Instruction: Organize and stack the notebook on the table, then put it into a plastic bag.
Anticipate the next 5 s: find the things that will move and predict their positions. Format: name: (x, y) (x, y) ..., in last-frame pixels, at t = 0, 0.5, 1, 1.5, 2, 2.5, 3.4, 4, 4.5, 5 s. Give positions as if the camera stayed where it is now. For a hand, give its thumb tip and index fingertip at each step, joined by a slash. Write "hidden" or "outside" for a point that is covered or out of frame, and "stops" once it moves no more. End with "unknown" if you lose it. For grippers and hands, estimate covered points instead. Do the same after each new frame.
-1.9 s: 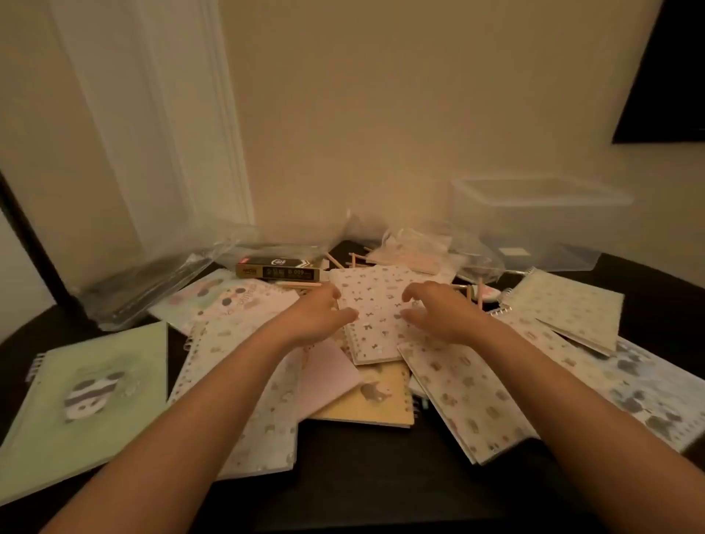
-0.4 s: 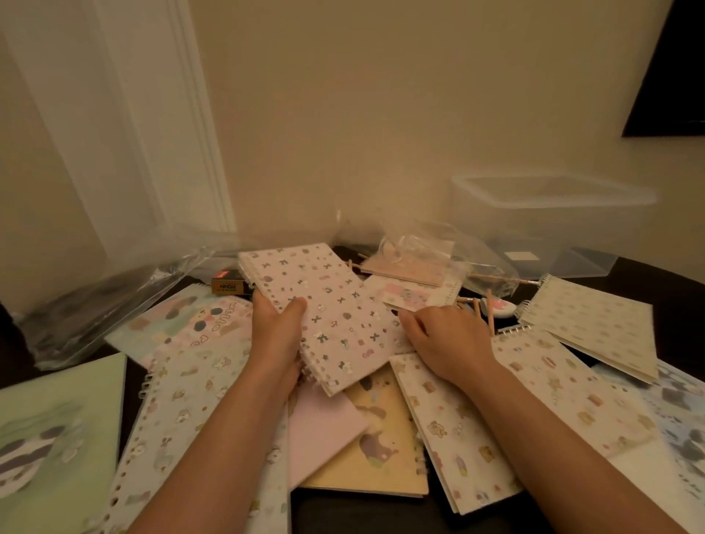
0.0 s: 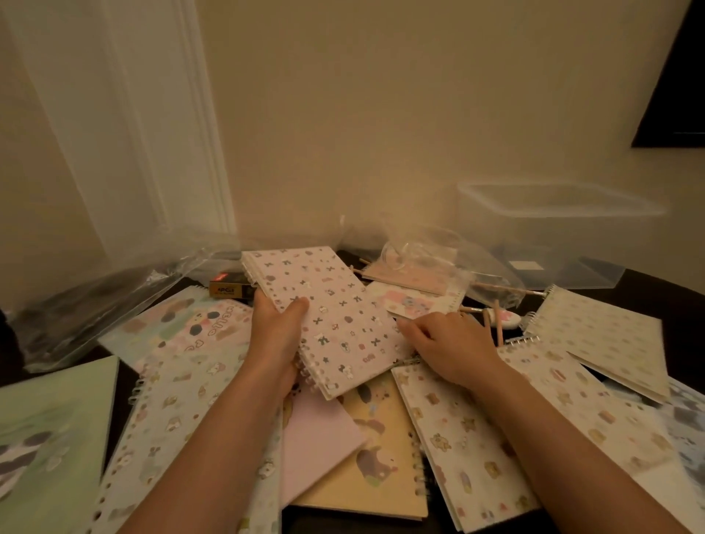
pink spiral notebook with small dark pattern: (327, 318) (325, 328) (317, 404) (298, 438) (265, 271) hidden hidden hidden hidden hidden
cream spiral notebook with snack pattern: (529, 427) (523, 422) (412, 393) (368, 393) (348, 319) (360, 299) (397, 354) (399, 359) (405, 363) (363, 386)
pale yellow patterned spiral notebook: (600, 337) (600, 337) (600, 337) (600, 337) (600, 337) (600, 337) (600, 337) (619, 335) (610, 306) (427, 347)
left hand: (304, 297)/(280, 275) (295, 304)/(277, 279) (308, 292)/(351, 321) (347, 337)/(355, 323) (296, 303)/(304, 291) (328, 268)/(329, 262) (355, 335)/(344, 315) (364, 341)/(349, 321) (366, 347)/(350, 325) (344, 345)/(339, 328)
right hand: (398, 313)/(429, 348) (404, 293)/(435, 339) (301, 331)/(308, 350) (347, 282)/(330, 264) (380, 285)/(388, 269) (402, 262)/(386, 275) (513, 345)/(541, 313) (562, 333)/(568, 330) (669, 306)/(653, 273) (458, 387)/(443, 347)

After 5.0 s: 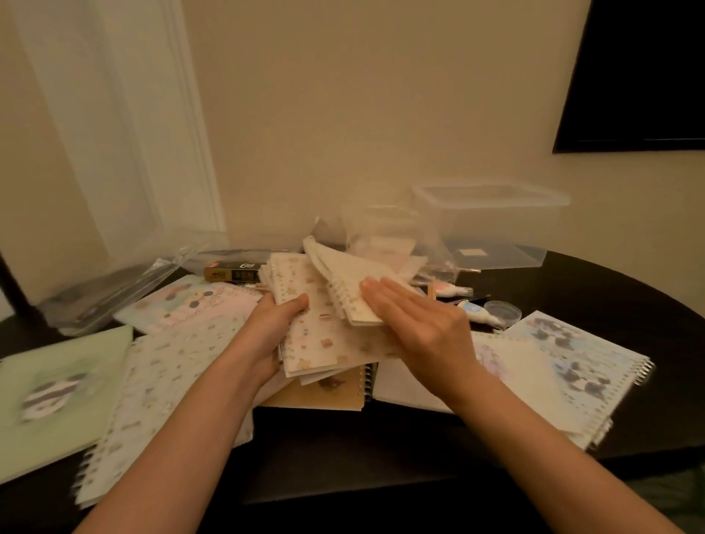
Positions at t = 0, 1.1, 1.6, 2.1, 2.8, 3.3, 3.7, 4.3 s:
pale yellow patterned spiral notebook: (358, 284) (263, 307) (294, 304) (299, 307) (325, 306) (379, 353) hidden hidden
pale blue spiral notebook with puppy pattern: (171, 396) (171, 396) (182, 401) (193, 383) (207, 306) (283, 322) (295, 339) (311, 361)
left hand: (308, 296)/(306, 288) (218, 298)/(233, 296) (189, 357)/(117, 345) (165, 326)/(135, 319) (176, 264)/(186, 272) (265, 273)/(235, 267) (268, 268)/(227, 260) (283, 312)/(225, 237)
right hand: (377, 307)/(366, 280) (287, 305)/(282, 303) (309, 309)/(309, 300) (313, 310)/(313, 301) (339, 300)/(333, 300) (342, 286)/(316, 294) (334, 313)/(323, 307) (358, 356)/(362, 310)

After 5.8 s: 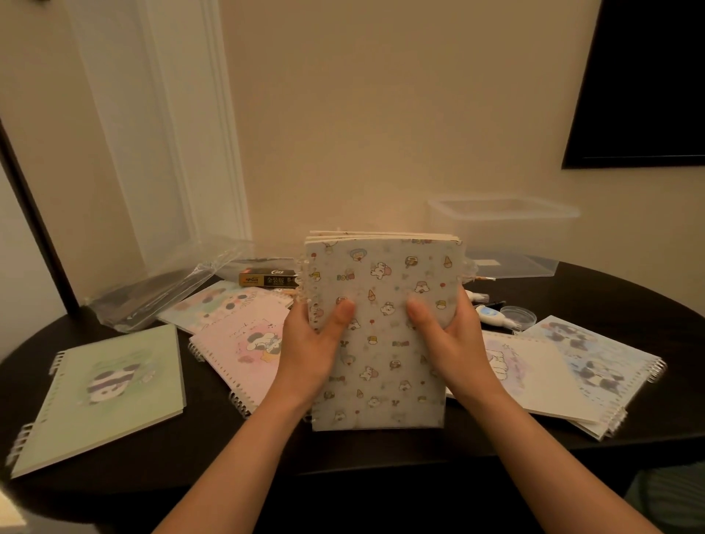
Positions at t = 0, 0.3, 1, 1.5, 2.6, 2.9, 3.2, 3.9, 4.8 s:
pale blue spiral notebook with puppy pattern: (380, 333) (383, 283) (387, 253) (429, 234) (492, 213) (493, 201) (498, 184) (444, 222) (447, 253)
clear plastic bag: hidden hidden hidden hidden (421, 227) (385, 209) (352, 183) (327, 244) (326, 251)
left hand: (361, 298)/(340, 279) (359, 240)/(342, 230) (399, 208)/(387, 198) (438, 194)/(414, 158) (374, 222)/(366, 218) (327, 213)/(321, 212) (284, 211)/(285, 222) (262, 248)/(262, 273) (391, 268)/(353, 230)
right hand: (410, 302)/(415, 275) (410, 241)/(412, 229) (418, 225)/(403, 205) (462, 217)/(455, 206) (516, 228)/(523, 227) (517, 213)/(522, 214) (513, 197)/(517, 202) (463, 232)/(466, 236) (465, 262)/(471, 264)

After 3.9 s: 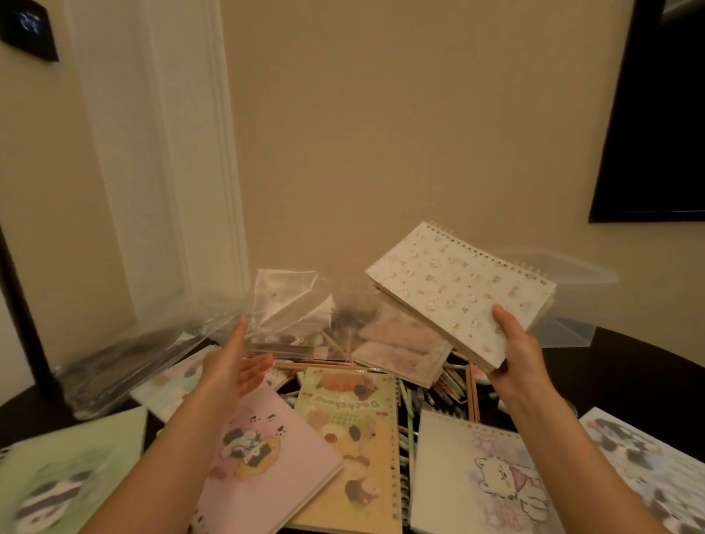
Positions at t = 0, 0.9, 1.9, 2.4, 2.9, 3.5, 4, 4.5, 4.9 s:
pale blue spiral notebook with puppy pattern: (463, 292) (466, 325) (427, 357) (420, 373) (446, 325) (431, 382) stops
clear plastic bag: (325, 319) (318, 328) (283, 341) (267, 340) (292, 353) (278, 358) (274, 363) (270, 366) (264, 349)
left hand: (251, 319)/(251, 345) (401, 340)/(358, 294) (344, 335)/(340, 351) (343, 359)/(341, 369) (359, 350)/(353, 366) (345, 356)/(348, 375) (348, 355)/(348, 372) (347, 349)/(345, 365) (356, 356)/(352, 367)
right hand: (487, 308)/(489, 308) (489, 341)/(495, 340) (468, 361)/(460, 358) (459, 369)/(455, 366) (492, 340)/(479, 344) (475, 385)/(474, 380) (474, 388)/(478, 383) (473, 387)/(476, 385) (474, 387)/(472, 382)

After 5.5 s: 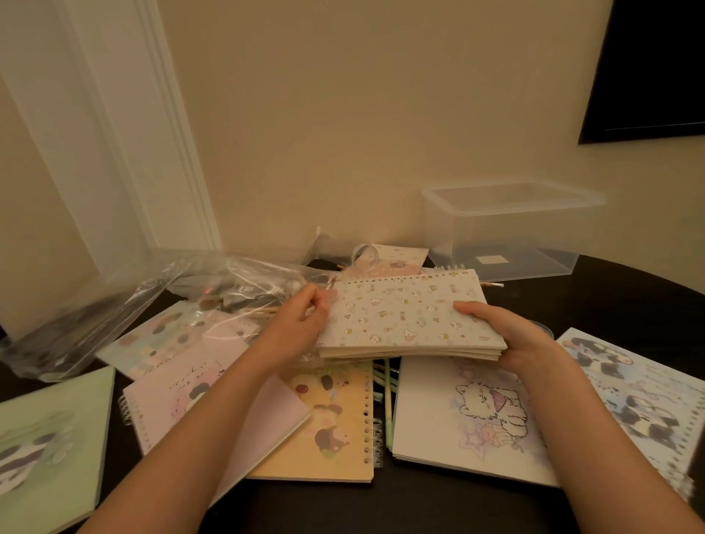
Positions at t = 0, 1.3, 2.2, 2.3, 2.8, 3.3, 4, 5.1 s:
pale blue spiral notebook with puppy pattern: (408, 314) (391, 278) (358, 273) (356, 276) (341, 284) (341, 289) (343, 290) (345, 281)
clear plastic bag: (242, 297) (256, 210) (232, 214) (235, 229) (212, 218) (198, 226) (224, 234) (258, 233)
left hand: (329, 301)/(325, 315) (291, 277)/(239, 281) (296, 256)/(291, 254) (295, 261)/(293, 257) (281, 265)/(268, 244) (280, 263)/(269, 247) (299, 273)/(293, 259) (317, 278)/(303, 261)
right hand: (452, 308)/(445, 312) (431, 293)/(425, 286) (392, 279)/(403, 262) (390, 283)/(401, 266) (380, 295)/(386, 277) (379, 302)/(378, 295) (380, 299)/(379, 288) (391, 282)/(390, 277)

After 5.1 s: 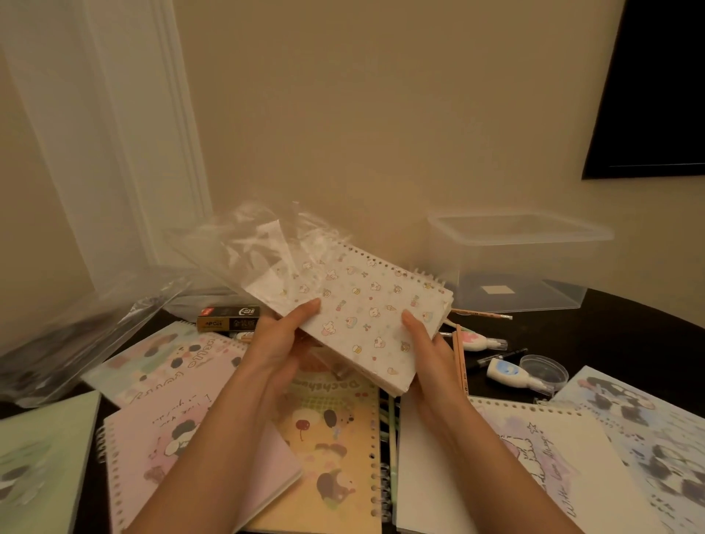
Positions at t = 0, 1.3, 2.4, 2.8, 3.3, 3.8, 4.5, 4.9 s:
pale blue spiral notebook with puppy pattern: (352, 308) (341, 306) (353, 289) (319, 308) (310, 295) (303, 296) (307, 298) (302, 294)
clear plastic bag: (264, 255) (294, 251) (330, 256) (297, 271) (295, 265) (279, 260) (276, 250) (267, 254)
left hand: (323, 304)/(309, 285) (333, 304)/(331, 297) (341, 297)/(346, 296) (297, 288)/(298, 281) (313, 301)/(306, 287) (317, 305)/(290, 289) (316, 304)/(275, 287) (315, 305)/(287, 292)
right hand: (401, 312)/(399, 305) (388, 328)/(387, 321) (394, 324)/(393, 315) (367, 340)/(363, 335) (416, 312)/(429, 306) (379, 286)/(370, 294) (395, 279)/(373, 290) (391, 271)/(375, 280)

